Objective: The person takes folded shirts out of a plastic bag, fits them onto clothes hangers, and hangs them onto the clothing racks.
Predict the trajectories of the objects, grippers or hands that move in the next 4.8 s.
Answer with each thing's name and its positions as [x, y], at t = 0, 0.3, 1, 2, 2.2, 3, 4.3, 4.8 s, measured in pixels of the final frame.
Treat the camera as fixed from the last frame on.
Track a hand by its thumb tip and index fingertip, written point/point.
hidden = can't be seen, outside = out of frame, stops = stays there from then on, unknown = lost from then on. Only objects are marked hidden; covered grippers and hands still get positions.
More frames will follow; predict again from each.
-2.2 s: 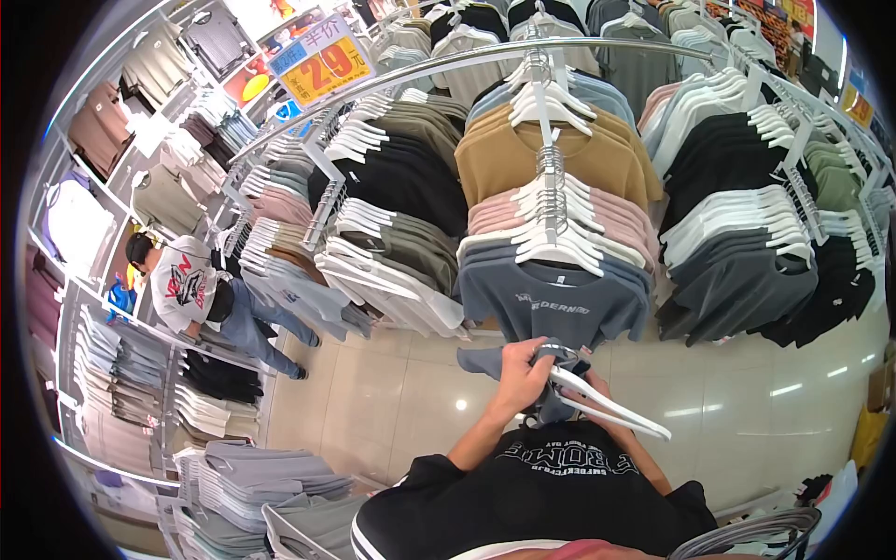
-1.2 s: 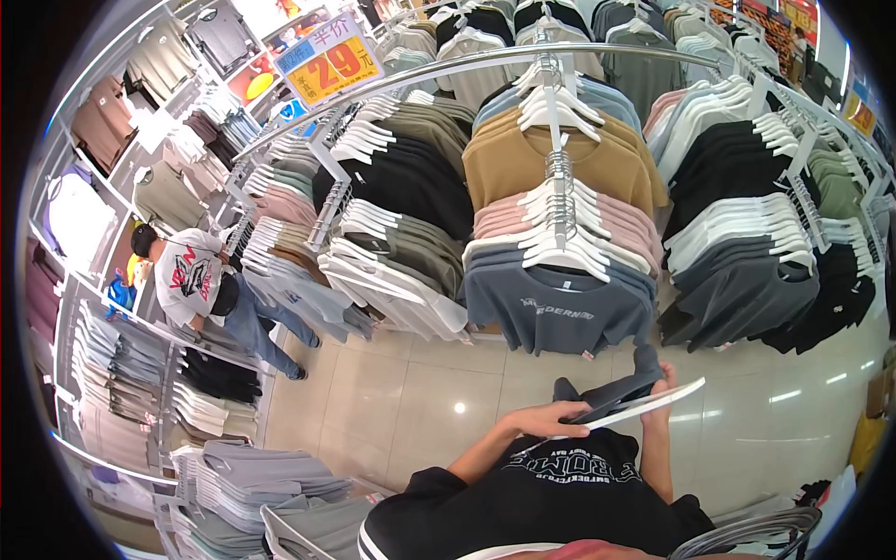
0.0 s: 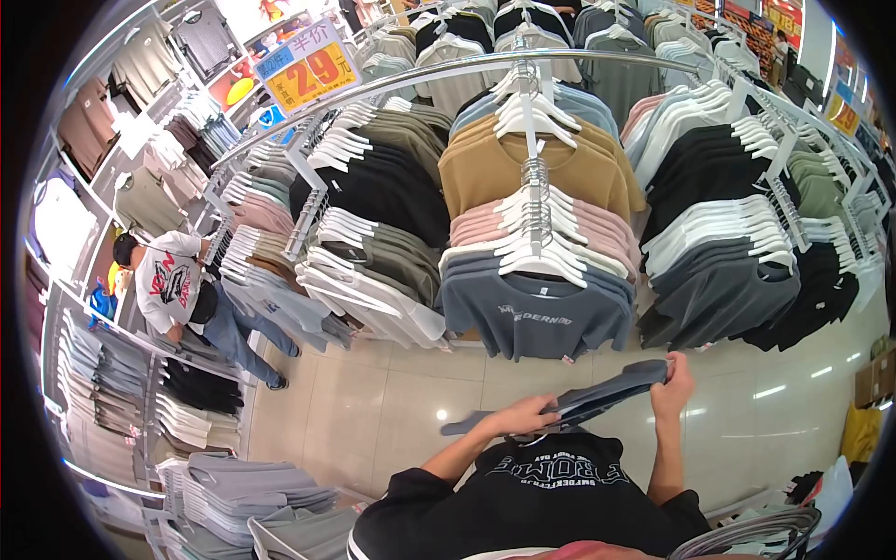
blue-gray T-shirt: [581, 399] [574, 394] [547, 398] [543, 337] [537, 330] [544, 335] [556, 325] hidden
white plastic hanger: [567, 409] [557, 401] [550, 390] [537, 283] [536, 285] [543, 283] [543, 283] hidden
left hand: [558, 416]/[555, 409] [556, 397]/[549, 403] [528, 370]/[523, 398] [495, 306]/[489, 284] [477, 308]/[476, 294] [470, 310]/[450, 299] [617, 380]/[615, 381] [678, 379]/[674, 380]
right hand: [664, 380]/[668, 360] [611, 395]/[615, 376] [587, 396]/[597, 367] [568, 306]/[580, 300] [569, 307]/[581, 301] [645, 353]/[645, 356] [650, 487]/[647, 489] [645, 503]/[637, 507]

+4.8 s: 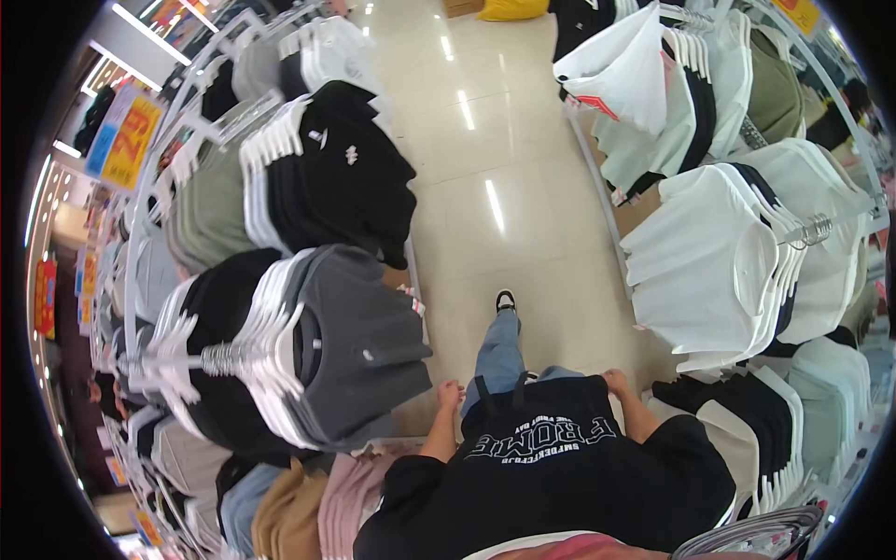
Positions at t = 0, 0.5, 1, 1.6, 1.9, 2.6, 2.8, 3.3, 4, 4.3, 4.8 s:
off-white T-shirt with paper tag: hidden hidden hidden hidden hidden [621, 18] outside [594, 30] outside outside [601, 21]
left hand: [456, 378]/[457, 380] [446, 262]/[449, 266] [458, 213]/[457, 220] [486, 117]/[484, 123] [469, 107]/[468, 113] [523, 70]/[525, 78] [554, 46]/[556, 57] [575, 19]/[595, 38] outside outside [568, 22]/[578, 40]
right hand: [598, 375]/[602, 378] [594, 257]/[595, 262] [601, 90]/[598, 88] [618, 51]/[639, 44] [630, 82]/[640, 85] [630, 25]/[634, 25] [624, 3]/[628, 3] [615, 22]/[632, 26] [611, 10]/[621, 18] [599, 2]/[592, 0] [649, 7]/outside

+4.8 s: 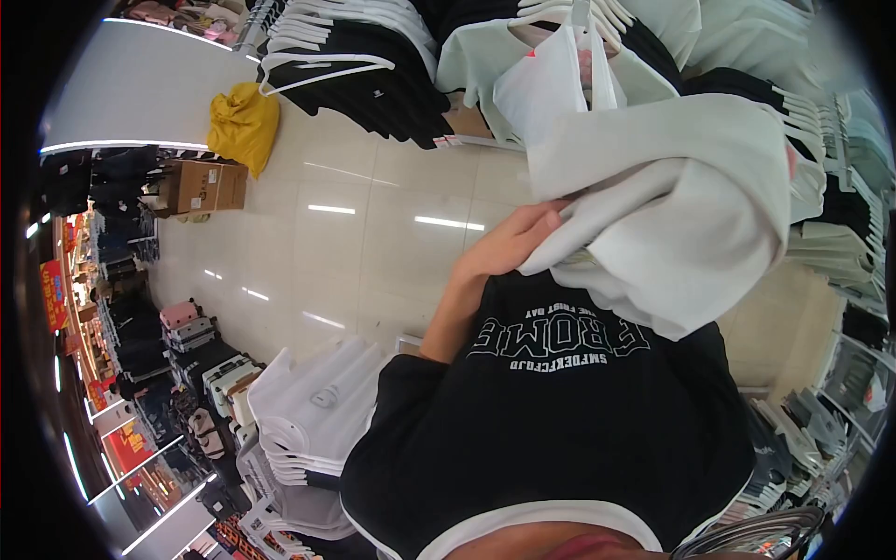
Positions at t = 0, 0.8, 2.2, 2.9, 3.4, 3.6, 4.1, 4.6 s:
off-white T-shirt with paper tag: [665, 210] [388, 236] [494, 203] [503, 229] [396, 215] [370, 222] [393, 231] [430, 267]
left hand: [559, 214]/[575, 204] [347, 279]/[342, 229] [380, 206]/[340, 203] [468, 223]/[481, 199] [341, 238]/[347, 188] [324, 253]/[316, 205] [380, 267]/[353, 224] [389, 324]/[379, 254]
right hand: [756, 157]/[727, 126] [594, 148]/[544, 140] [603, 133]/[537, 122] [514, 208]/[505, 187] [494, 219]/[501, 196] [487, 187]/[465, 196] [464, 218]/[473, 214] [478, 260]/[461, 241]

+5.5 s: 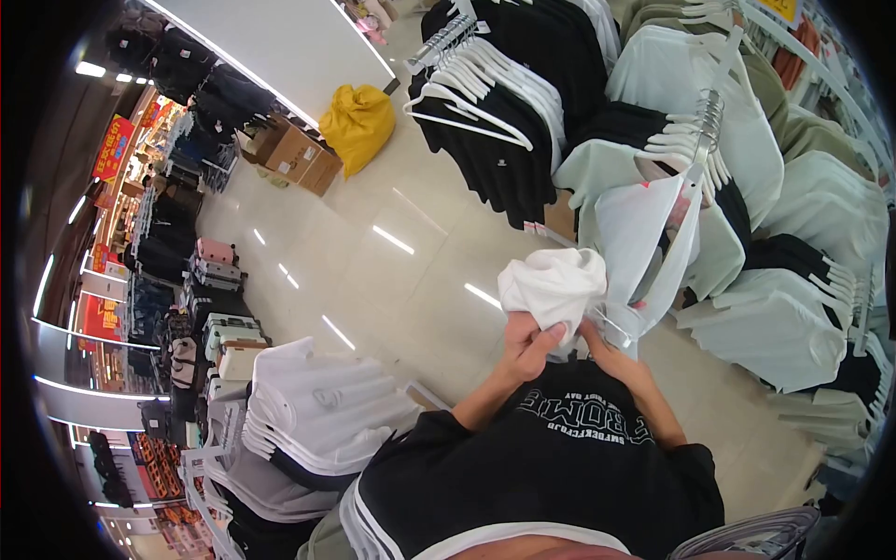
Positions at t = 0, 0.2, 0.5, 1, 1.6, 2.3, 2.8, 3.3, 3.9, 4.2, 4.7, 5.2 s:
off-white T-shirt with paper tag: [554, 290] [544, 290] [542, 292] [562, 302] [544, 314] [576, 313] [615, 309] [583, 318] [526, 305] [518, 301] [522, 309] [526, 317]
left hand: [555, 329]/[567, 304] [545, 321]/[551, 296] [519, 308]/[524, 284] [518, 299]/[525, 283] [539, 341]/[543, 314] [532, 306]/[537, 309] [536, 297]/[542, 308] [401, 432]/[480, 499] [350, 397]/[397, 452] [456, 327]/[466, 312] [567, 304]/[562, 287] [497, 337]/[516, 352]
right hand: [580, 322]/[578, 320] [577, 323]/[577, 321] [596, 333]/[618, 295] [633, 316]/[653, 300] [568, 308]/[557, 294] [655, 317]/[624, 333] [567, 342]/[572, 319] [604, 291]/[603, 300] [564, 286]/[563, 301] [552, 289]/[547, 304] [523, 329]/[525, 301] [545, 336]/[535, 315]

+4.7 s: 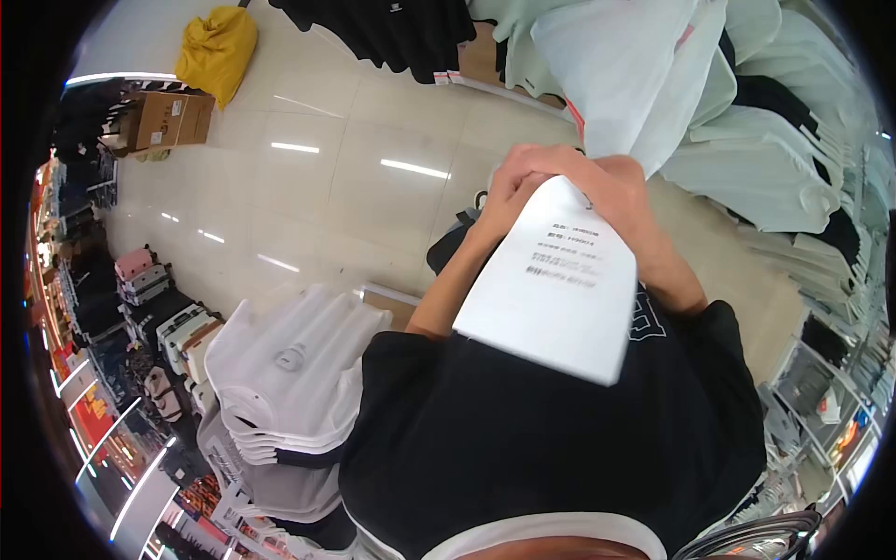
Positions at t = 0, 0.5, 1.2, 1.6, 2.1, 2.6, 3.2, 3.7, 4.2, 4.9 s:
off-white T-shirt with paper tag: [508, 181] [522, 193] [553, 191] [456, 225] [479, 209] [542, 198] hidden hidden hidden hidden
left hand: [549, 156]/[532, 134] [488, 243]/[521, 256] [518, 317]/[534, 318] [476, 289]/[500, 288] [505, 274]/[526, 279] [549, 286]/[564, 269] [560, 259]/[579, 261] [552, 260]/[568, 263] [546, 267]/[562, 264] [564, 265]/[577, 239]
right hand: [535, 221]/[531, 171] [558, 217]/[541, 188] [598, 271]/[594, 205] [531, 240]/[556, 194] [548, 209]/[581, 182] [587, 215]/[620, 196] [621, 187]/[621, 168] [611, 178]/[598, 156] [598, 184]/[584, 171] [616, 182]/[604, 168]

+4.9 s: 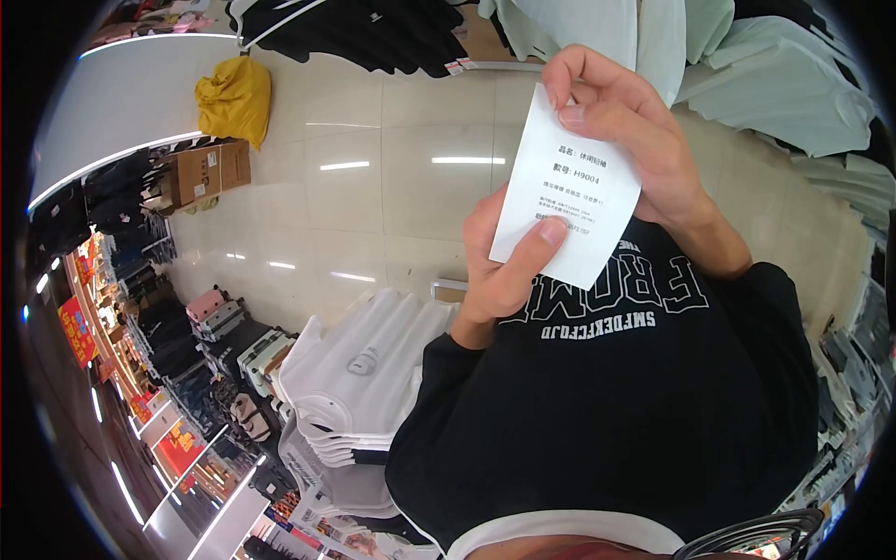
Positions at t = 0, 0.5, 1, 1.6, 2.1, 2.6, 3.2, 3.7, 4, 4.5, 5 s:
off-white T-shirt with paper tag: hidden hidden hidden hidden hidden [560, 114] [482, 91] [611, 119] [676, 188] [776, 254] [814, 292]
right hand: [571, 111]/[556, 99] [552, 105]/[537, 95] [525, 98]/[515, 91] [496, 88]/[485, 83] [562, 42]/[536, 36] outside [502, 119]/[492, 106] [621, 75]/[620, 62] [633, 153]/[640, 141] [747, 265]/[754, 251] [770, 305]/[780, 294]

